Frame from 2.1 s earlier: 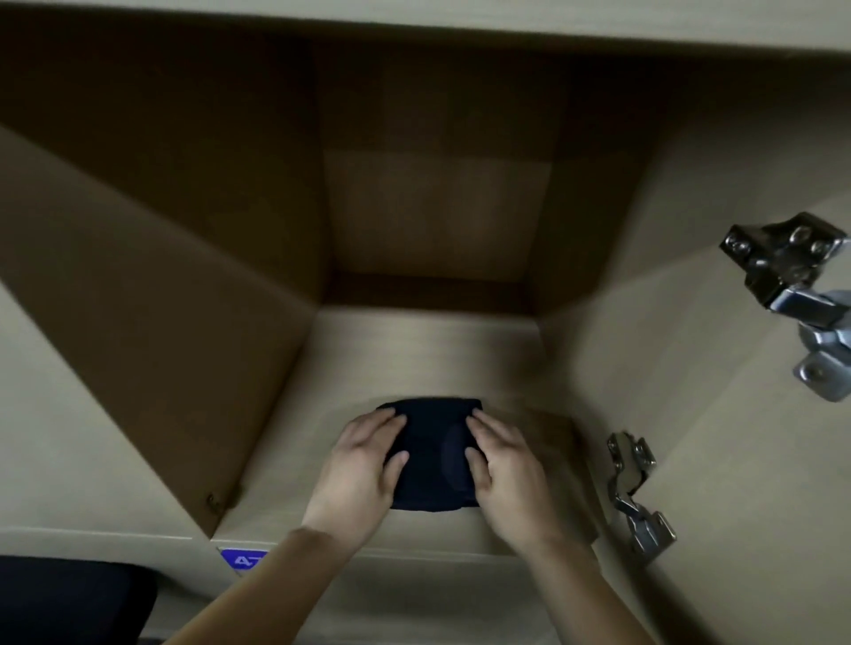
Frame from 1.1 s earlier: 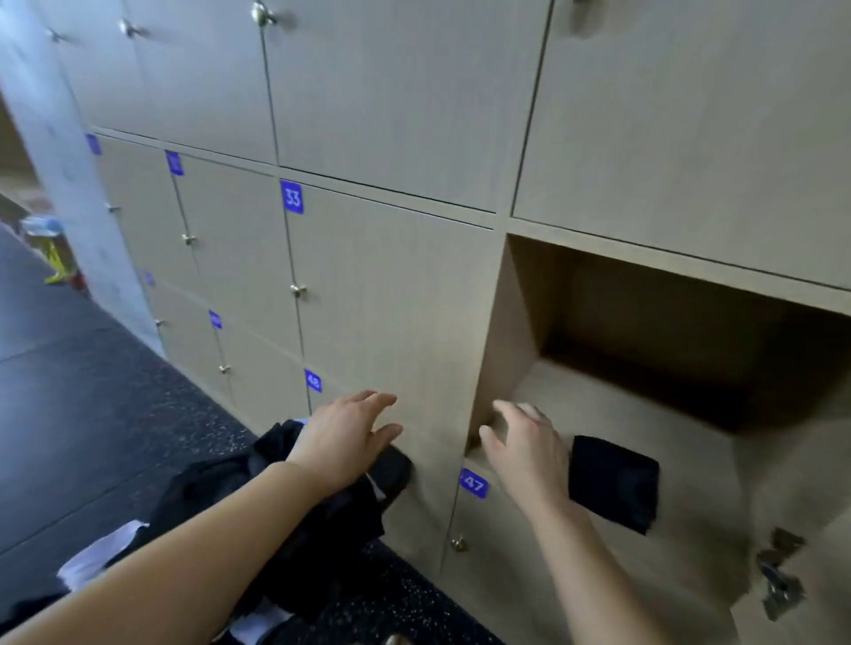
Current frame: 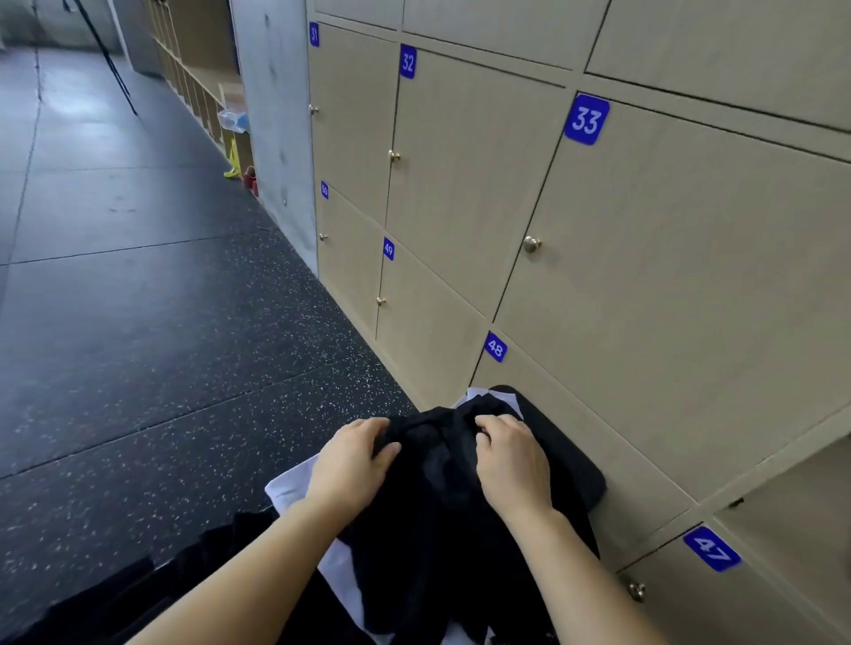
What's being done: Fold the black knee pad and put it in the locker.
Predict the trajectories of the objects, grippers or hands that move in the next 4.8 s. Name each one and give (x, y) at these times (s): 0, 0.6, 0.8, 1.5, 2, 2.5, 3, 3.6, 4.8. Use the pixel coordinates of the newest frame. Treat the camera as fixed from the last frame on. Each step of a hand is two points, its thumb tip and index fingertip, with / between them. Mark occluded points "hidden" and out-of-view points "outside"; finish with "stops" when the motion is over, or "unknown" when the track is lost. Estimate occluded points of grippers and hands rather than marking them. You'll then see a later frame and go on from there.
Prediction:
black knee pad: (445, 459) (471, 443) (478, 439) (633, 409) outside outside outside outside outside
left hand: (398, 438)/(391, 417) (452, 418)/(454, 412) (442, 406)/(445, 391) (572, 313)/(567, 326) outside outside/(820, 444) outside outside outside
right hand: (485, 425)/(477, 411) (475, 401)/(477, 405) (479, 393)/(482, 392) (735, 318)/(750, 316) outside outside outside outside outside

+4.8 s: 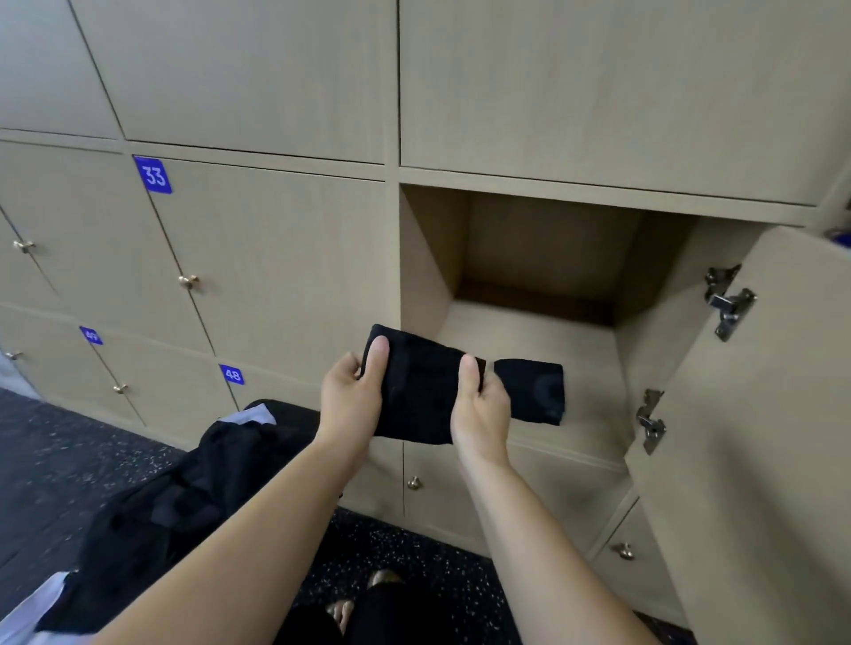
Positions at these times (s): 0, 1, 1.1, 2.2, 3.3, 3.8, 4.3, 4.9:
black knee pad: (422, 387) (530, 376) (528, 380) (527, 398) (535, 385) stops
black knee pad: hidden hidden hidden hidden hidden (205, 479) (226, 468) (222, 441)
left hand: (384, 334)/(384, 375) (506, 351)/(512, 356) (505, 349)/(511, 353) (514, 381)/(509, 358) (151, 473)/(140, 439) (151, 494)/(147, 470) (202, 455)/(202, 443) (182, 422)/(188, 413)
right hand: (473, 351)/(457, 369) (566, 365)/(562, 367) (562, 363)/(561, 363) (551, 381)/(561, 370) (289, 429)/(306, 391) (236, 456)/(243, 452) (228, 420)/(241, 431) (200, 392)/(198, 399)

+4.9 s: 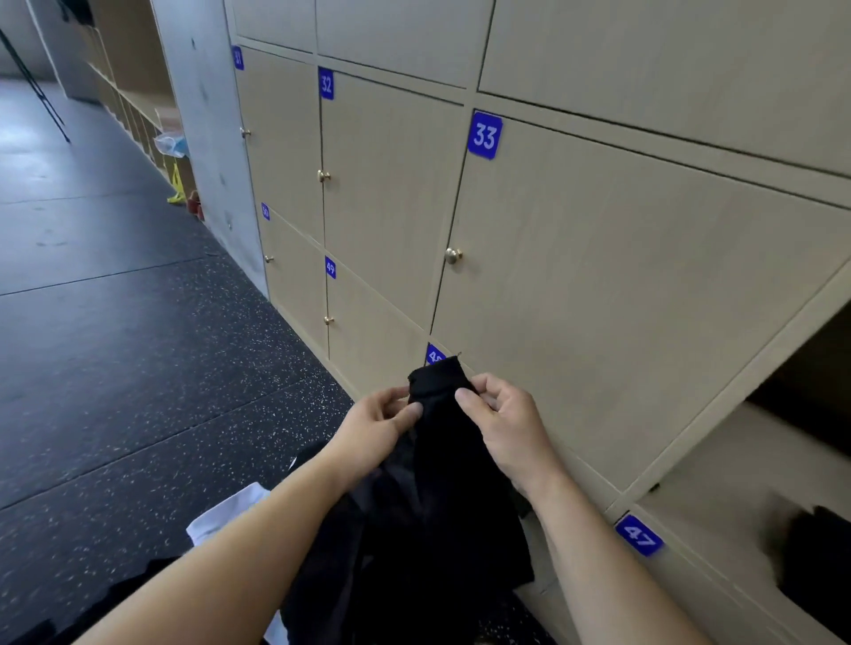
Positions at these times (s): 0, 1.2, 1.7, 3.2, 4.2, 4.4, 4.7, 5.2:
black knee pad: (455, 459) hidden (849, 456) outside outside outside outside outside
left hand: (417, 411)/(421, 400) outside (663, 259)/(702, 255) outside outside outside outside outside

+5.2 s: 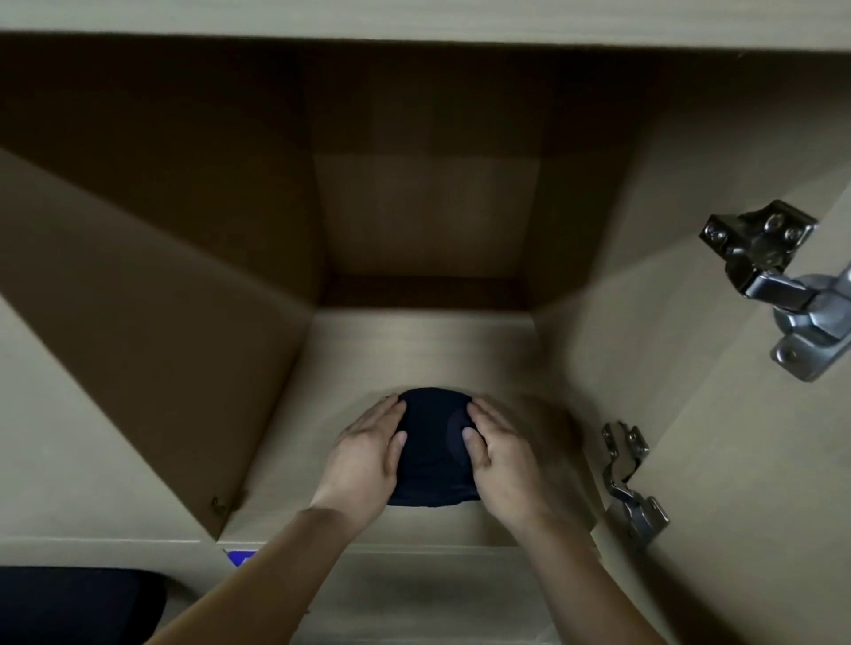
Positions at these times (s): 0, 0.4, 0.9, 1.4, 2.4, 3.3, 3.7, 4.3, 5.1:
left hand: (401, 431)/(402, 398) (344, 416)/(337, 366) outside unknown
right hand: (467, 425)/(466, 399) (419, 404)/(421, 363) outside/(34, 435) unknown

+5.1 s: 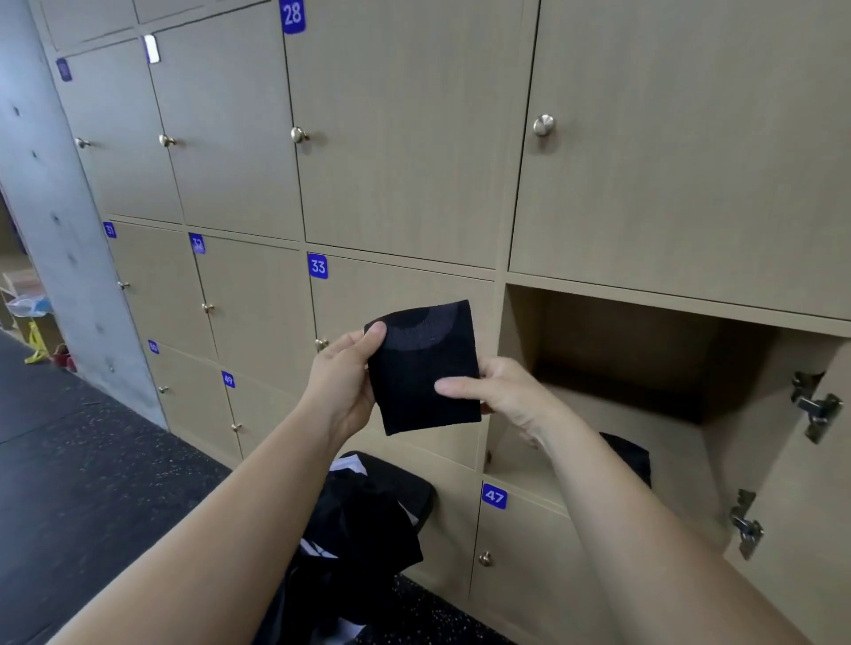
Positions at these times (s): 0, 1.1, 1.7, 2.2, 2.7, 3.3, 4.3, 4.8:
black knee pad: (424, 367) (596, 494) (615, 458) (617, 469) stops
left hand: (384, 329)/(396, 337) (567, 448)/(567, 480) (585, 434)/(591, 441) (614, 440)/(601, 427) (594, 448)/(586, 426) (468, 408)/(462, 385) (319, 477)/(313, 480) (326, 479)/(322, 485)
right hand: (434, 383)/(437, 371) (626, 487)/(637, 510) (645, 449)/(646, 449) (636, 450)/(641, 443) (639, 453)/(647, 441) (548, 401)/(555, 378) (368, 468)/(373, 471) (359, 473)/(363, 480)

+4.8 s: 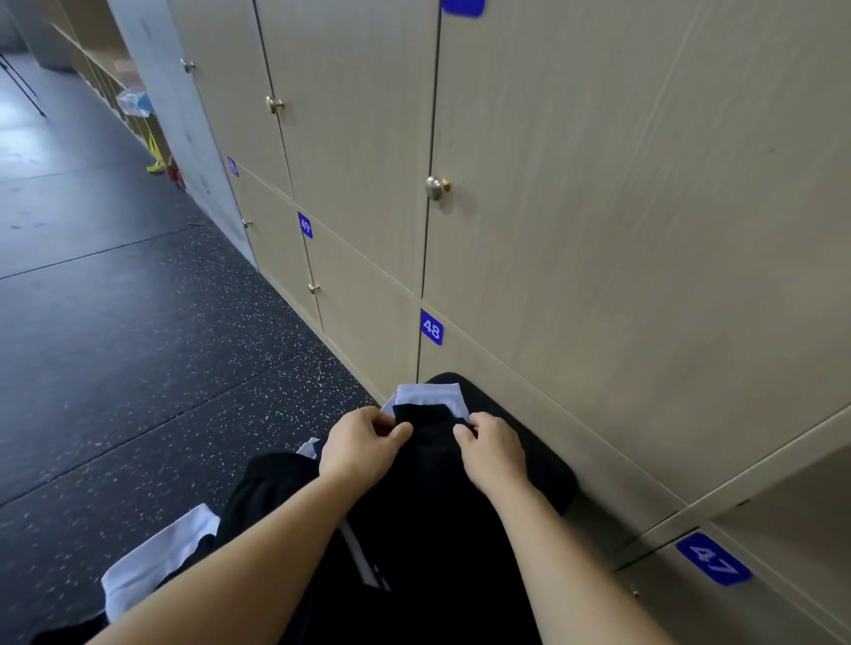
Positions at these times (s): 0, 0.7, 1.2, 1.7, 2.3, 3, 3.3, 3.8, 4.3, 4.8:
black knee pad: (432, 465) (443, 461) (480, 488) hidden hidden hidden hidden hidden hidden outside
left hand: (407, 423)/(399, 431) (416, 449)/(403, 432) (412, 413)/(416, 407) unknown
right hand: (461, 424)/(464, 432) (477, 420)/(470, 413) (527, 390)/(527, 387) unknown

